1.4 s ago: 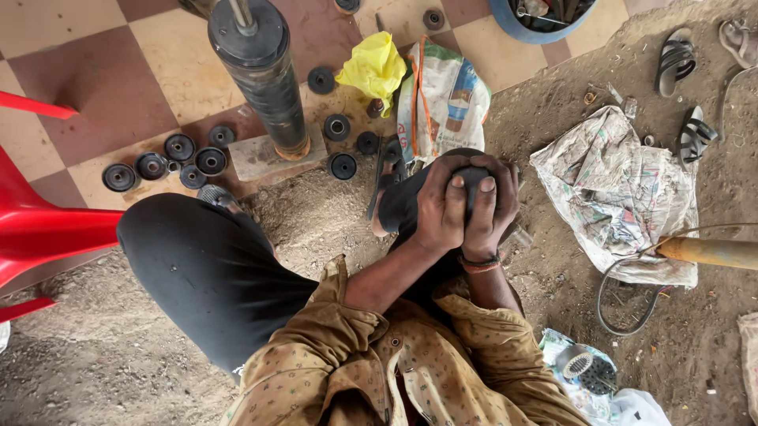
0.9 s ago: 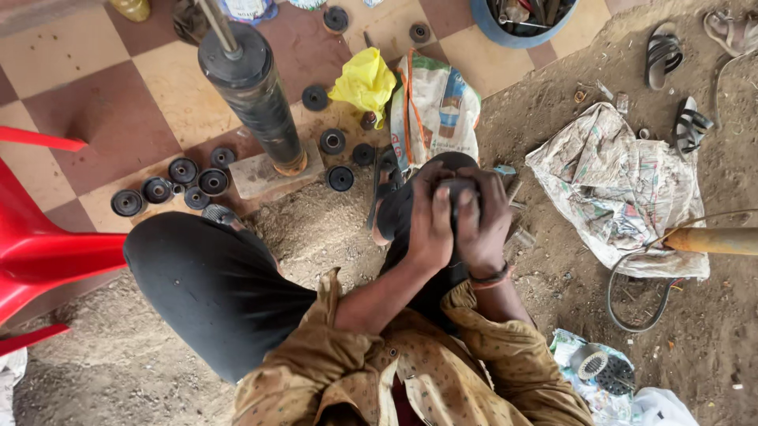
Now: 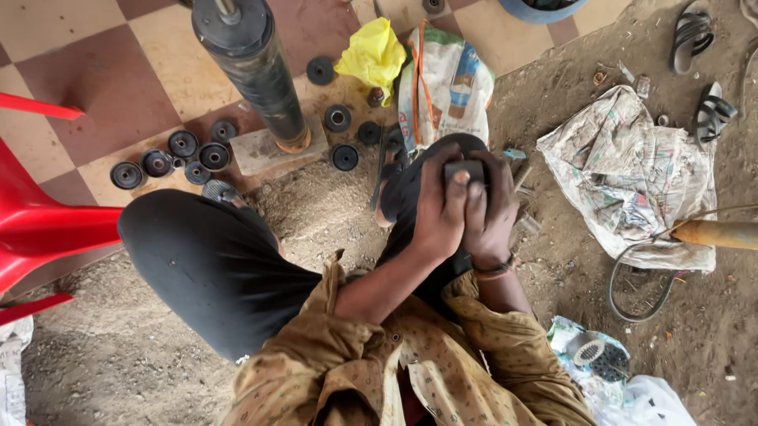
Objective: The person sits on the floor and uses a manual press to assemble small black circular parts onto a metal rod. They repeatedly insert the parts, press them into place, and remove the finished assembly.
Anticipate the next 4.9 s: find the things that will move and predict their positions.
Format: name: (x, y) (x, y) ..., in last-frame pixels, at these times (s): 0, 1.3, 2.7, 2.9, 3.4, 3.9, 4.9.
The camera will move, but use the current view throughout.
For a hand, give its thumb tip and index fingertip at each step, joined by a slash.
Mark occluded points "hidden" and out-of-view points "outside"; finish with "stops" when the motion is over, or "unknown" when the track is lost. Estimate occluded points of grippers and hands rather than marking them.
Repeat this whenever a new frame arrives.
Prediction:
black roller wheel with bearing: (464, 180) (449, 207) (378, 177) (388, 182) (327, 160) outside outside
black plastic disc cap: hidden hidden (379, 174) (391, 180) (429, 161) (366, 196) (358, 193)
left hand: (455, 172)/(454, 151) (428, 177)/(451, 179) (330, 147)/(390, 139) (340, 149)/(397, 143) (306, 167)/(316, 115) outside (270, 34)/outside
right hand: (476, 182)/(476, 153) (445, 209)/(447, 177) (448, 195)/(482, 148) (415, 198)/(434, 163) (440, 172)/(440, 149) (372, 191)/(365, 178) (366, 194)/(360, 181)

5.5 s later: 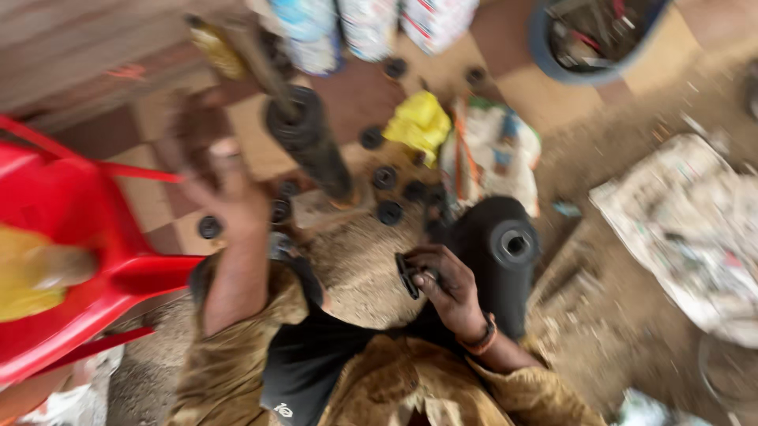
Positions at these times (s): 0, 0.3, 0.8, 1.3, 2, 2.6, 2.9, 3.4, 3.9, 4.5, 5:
black plastic disc cap: (407, 275) (451, 271) (424, 268) (121, 45) (180, 19) (213, 96) (234, 127) (230, 153) (319, 170) (392, 186) (438, 277)
left hand: (244, 148)/(197, 109) (424, 299)/(403, 228) (428, 308)/(418, 238) (98, 74)/(135, 28) (145, 24)/outside (184, 107)/(222, 66) (209, 138)/(242, 111) (196, 155)/(246, 131) (296, 157)/(335, 157) (340, 197)/(392, 215) (449, 332)/(465, 310)
right hand: (420, 276)/(416, 263) (471, 273)/(453, 257) (441, 272)/(435, 261) (407, 15)/outside outside (320, 48)/(266, 26) (287, 88)/(285, 45) (324, 117)/(322, 74) (309, 214)/(327, 133) (411, 213)/(392, 157) (455, 303)/(439, 248)

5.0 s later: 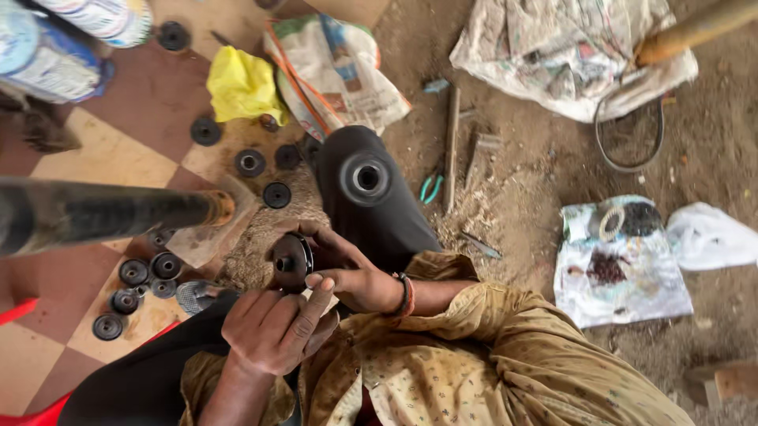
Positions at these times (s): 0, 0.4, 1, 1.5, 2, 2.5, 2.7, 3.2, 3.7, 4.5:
black plastic disc cap: (291, 260) (396, 304) (465, 208) (437, 180) hidden hidden hidden hidden hidden hidden
long metal file: hidden hidden hidden (210, 34) (210, 34) (235, 36) (246, 37) (273, 40) outside (370, 128)
white printed sack with orange trim: (334, 73) (334, 73) (334, 73) (334, 73) (334, 73) (315, 55) (322, 58) (337, 46) (325, 78) (325, 78)
left hand: (333, 304)/(328, 279) (394, 337)/(408, 318) (358, 305)/(364, 285) (315, 300)/(324, 284) (285, 271)/(296, 262) (289, 267)/(295, 262) (289, 265)/(295, 260) (286, 261)/(297, 256) (282, 267)/(290, 259) (414, 339)/(440, 352)
right hand: (315, 279)/(282, 227) (412, 326)/(375, 282) (491, 220)/(458, 182) (448, 155)/(426, 152) (287, 123)/(279, 114) (283, 100)/(285, 83) (284, 97)/(288, 80) (292, 59)/(297, 57) (297, 21)/(299, 4) (410, 324)/(380, 304)

